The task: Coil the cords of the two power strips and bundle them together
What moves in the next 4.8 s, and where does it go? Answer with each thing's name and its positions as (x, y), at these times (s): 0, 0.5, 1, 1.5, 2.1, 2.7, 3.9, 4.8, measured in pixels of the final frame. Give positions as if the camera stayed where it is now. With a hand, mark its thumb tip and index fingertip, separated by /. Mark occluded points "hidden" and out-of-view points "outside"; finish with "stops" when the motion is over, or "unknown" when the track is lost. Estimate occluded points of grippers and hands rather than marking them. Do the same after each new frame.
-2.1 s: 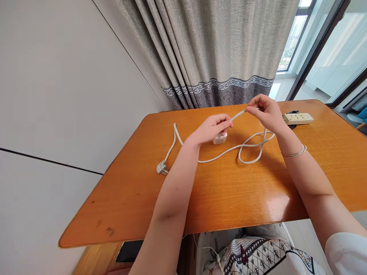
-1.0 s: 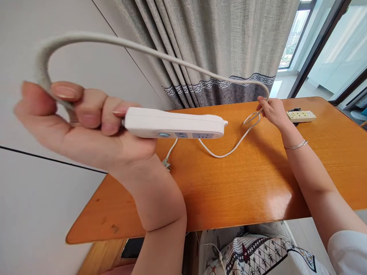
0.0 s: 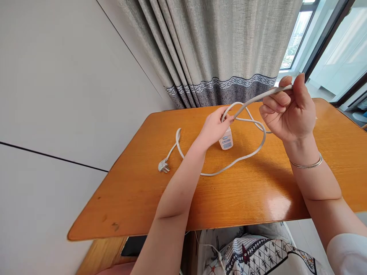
white power strip with blue sockets and white cord: (226, 139) (235, 134) (233, 134) (234, 133) (230, 132) (219, 139) (210, 125) (228, 146)
left hand: (233, 118)/(234, 111) (250, 121)/(248, 120) (185, 107)/(179, 89) (177, 95)/(188, 105) (228, 132)/(227, 122) (248, 145)/(249, 127) (187, 84)/(195, 95) (234, 103)/(239, 123)
right hand: (303, 64)/(259, 83) (325, 63)/(329, 53) (344, 70)/(362, 70) (298, 75)/(287, 90) (249, 142)/(255, 149) (228, 204)/(231, 212) (247, 116)/(245, 109) (242, 109)/(237, 107)

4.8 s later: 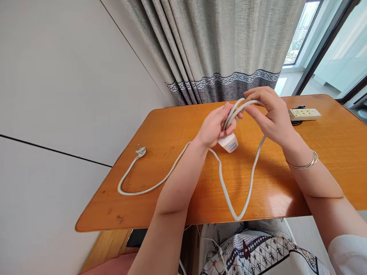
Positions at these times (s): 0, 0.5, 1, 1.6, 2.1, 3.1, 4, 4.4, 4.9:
white power strip with blue sockets and white cord: (228, 142) (233, 148) (231, 144) (222, 133) (223, 130) (213, 129) (221, 138) (231, 141) (248, 150)
left hand: (235, 98)/(240, 119) (225, 91)/(227, 117) (202, 85)/(210, 106) (190, 75)/(206, 103) (205, 93)/(217, 111) (214, 96)/(226, 101) (221, 90)/(224, 111) (238, 104)/(242, 105) (222, 117)/(218, 105)
right hand: (243, 105)/(238, 103) (249, 94)/(234, 93) (236, 104)/(230, 94) (240, 135)/(229, 119) (231, 134)/(224, 128) (227, 123)/(222, 107) (239, 109)/(233, 108) (225, 125)/(222, 103) (235, 121)/(225, 110)

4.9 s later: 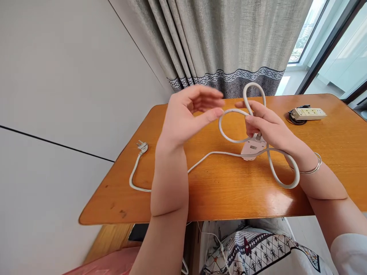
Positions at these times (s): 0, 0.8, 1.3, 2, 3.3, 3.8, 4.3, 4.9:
white power strip with blue sockets and white cord: (253, 147) (247, 147) (269, 114) (280, 114) outside (359, 188) (327, 190) (298, 194)
left hand: (230, 113)/(226, 101) (245, 112)/(236, 116) (239, 114)/(233, 115) (211, 116)/(209, 119) outside (153, 27)/(158, 49) (153, 140)/(156, 128) (303, 149)/(290, 133)
right hand: (241, 117)/(231, 106) (269, 86)/(256, 99) outside/(343, 54) outside/(337, 65) unknown

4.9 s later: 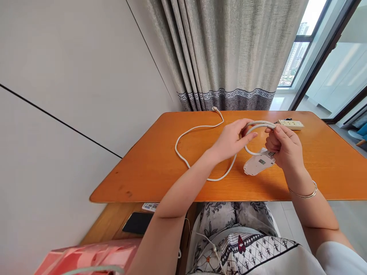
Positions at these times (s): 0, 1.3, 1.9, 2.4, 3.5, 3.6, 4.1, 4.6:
white power strip with blue sockets and white cord: (259, 163) (243, 162) (247, 157) (244, 155) (252, 154) (251, 154) (257, 152) (260, 152)
left hand: (260, 134)/(258, 128) (247, 132)/(246, 137) (247, 143)/(246, 149) (244, 143)/(241, 153) (238, 169)/(236, 167) (235, 163)/(236, 158) (224, 165)/(227, 164) (229, 161)/(235, 154)
right hand: (274, 126)/(266, 132) (264, 132)/(264, 146) (272, 138)/(267, 151) (248, 154)/(247, 153) (230, 160)/(227, 161) (228, 161)/(225, 161) (231, 154)/(231, 156) (232, 168)/(234, 161)

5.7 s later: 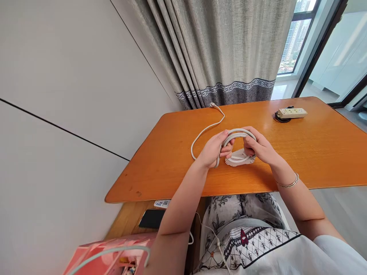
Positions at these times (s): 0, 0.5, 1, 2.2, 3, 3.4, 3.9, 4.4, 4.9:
white power strip with blue sockets and white cord: (239, 158) (237, 158) (233, 162) (227, 163) (228, 160) (231, 152) (228, 157) (227, 158) (231, 157)
left hand: (230, 125)/(232, 143) (243, 133)/(240, 143) (236, 138)/(241, 142) (235, 138)/(238, 146) (229, 138)/(229, 144) (234, 153)/(233, 158) (251, 145)/(243, 137) (225, 133)/(227, 142) (251, 155)/(241, 158)
right hand: (244, 136)/(239, 137) (240, 138)/(237, 139) (259, 123)/(253, 130) (258, 125)/(256, 134) (277, 114)/(274, 127) (286, 112)/(277, 125) (244, 136)/(244, 154) (292, 110)/(281, 127) (241, 137)/(242, 145)

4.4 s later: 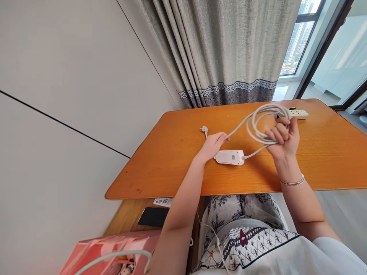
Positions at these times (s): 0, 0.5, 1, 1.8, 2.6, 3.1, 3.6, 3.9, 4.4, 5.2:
white power strip with blue sockets and white cord: (229, 157) (234, 156) (223, 158) (222, 149) (242, 140) (243, 140) (242, 140) (238, 135) (228, 150) (241, 127)
left hand: (227, 132)/(229, 142) (253, 155)/(244, 157) (229, 129)/(226, 135) (228, 135)/(235, 127) (235, 146)/(235, 146) (233, 146)/(236, 147) (232, 147)/(236, 148) (233, 147)/(236, 148) (245, 167)/(248, 164) (237, 148)/(228, 129)
right hand: (296, 111)/(285, 128) (244, 137)/(244, 145) (255, 133)/(250, 142) (245, 150)/(241, 149) (222, 177)/(223, 167) (223, 180)/(225, 174) (243, 147)/(251, 144) (238, 144)/(241, 142) (237, 143)/(236, 152) (250, 135)/(240, 128)

